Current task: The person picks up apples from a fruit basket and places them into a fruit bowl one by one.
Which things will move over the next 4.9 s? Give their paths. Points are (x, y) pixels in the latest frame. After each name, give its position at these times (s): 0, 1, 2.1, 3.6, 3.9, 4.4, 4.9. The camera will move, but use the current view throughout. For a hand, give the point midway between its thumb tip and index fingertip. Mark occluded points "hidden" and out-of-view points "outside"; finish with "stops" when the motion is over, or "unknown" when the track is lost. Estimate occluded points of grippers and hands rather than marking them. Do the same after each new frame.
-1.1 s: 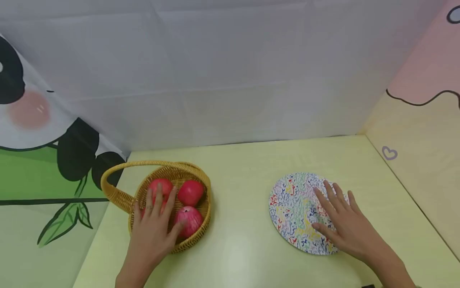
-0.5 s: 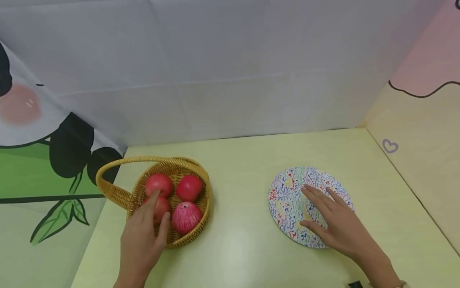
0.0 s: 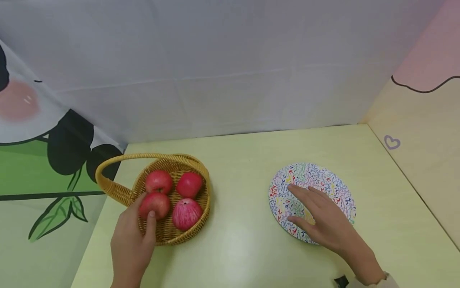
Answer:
left hand: (144, 202) (127, 213) stops
right hand: (281, 202) (251, 208) (218, 215) (167, 206) (161, 203) (155, 204) (146, 203)

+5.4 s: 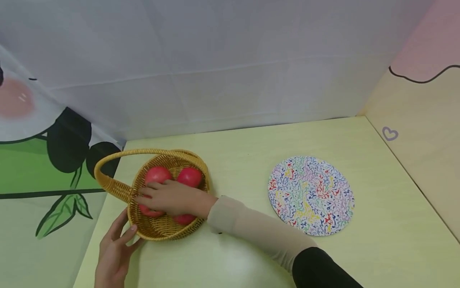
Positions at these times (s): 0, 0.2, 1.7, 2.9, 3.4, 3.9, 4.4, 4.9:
red apple: (152, 206) (152, 205) (151, 206) (152, 202) (158, 204) (170, 206) (182, 210) (201, 205)
right hand: (143, 203) (143, 204) (140, 204) (145, 201) (149, 203) (163, 206) (176, 212) (196, 206)

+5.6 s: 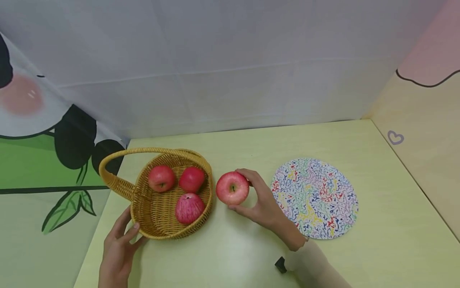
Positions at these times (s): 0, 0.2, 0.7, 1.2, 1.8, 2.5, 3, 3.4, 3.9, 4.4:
red apple: (232, 188) (241, 183) (265, 171) (294, 165) (317, 168) (325, 174) stops
right hand: (226, 189) (234, 184) (259, 172) (287, 166) (311, 167) (321, 171) (323, 172) (324, 172) (324, 170) (308, 168)

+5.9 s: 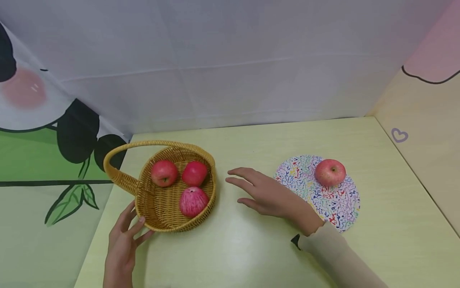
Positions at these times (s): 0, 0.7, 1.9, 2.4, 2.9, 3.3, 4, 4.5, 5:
pink striped apple: (194, 202) (194, 202) (187, 202) (182, 201) (180, 200) (179, 199) (179, 195) (191, 196) (208, 193)
right hand: (226, 191) (203, 194) (180, 202) (171, 199) (170, 197) (170, 198) (174, 195) (187, 195) (205, 194)

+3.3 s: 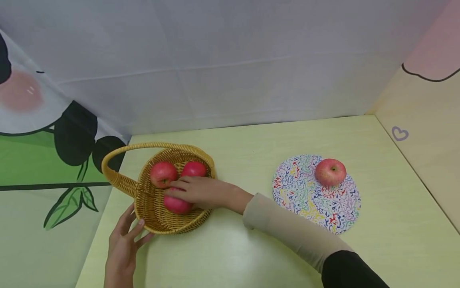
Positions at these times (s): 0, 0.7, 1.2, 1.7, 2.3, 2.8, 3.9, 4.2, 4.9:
pink striped apple: (178, 200) (178, 197) (190, 198) (208, 195) (232, 182) (254, 171) (294, 168) (297, 172) (298, 176)
right hand: (169, 199) (174, 197) (187, 197) (204, 195) (228, 183) (250, 172) (288, 170) (290, 173) (291, 178)

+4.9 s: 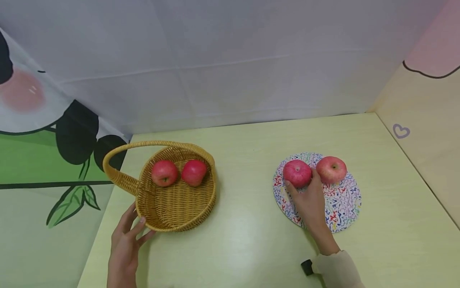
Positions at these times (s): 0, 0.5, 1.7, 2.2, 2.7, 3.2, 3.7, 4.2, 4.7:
right hand: (291, 176) (293, 176) (292, 171) (288, 169) (277, 170) (260, 177) (240, 184) (219, 192) (197, 196)

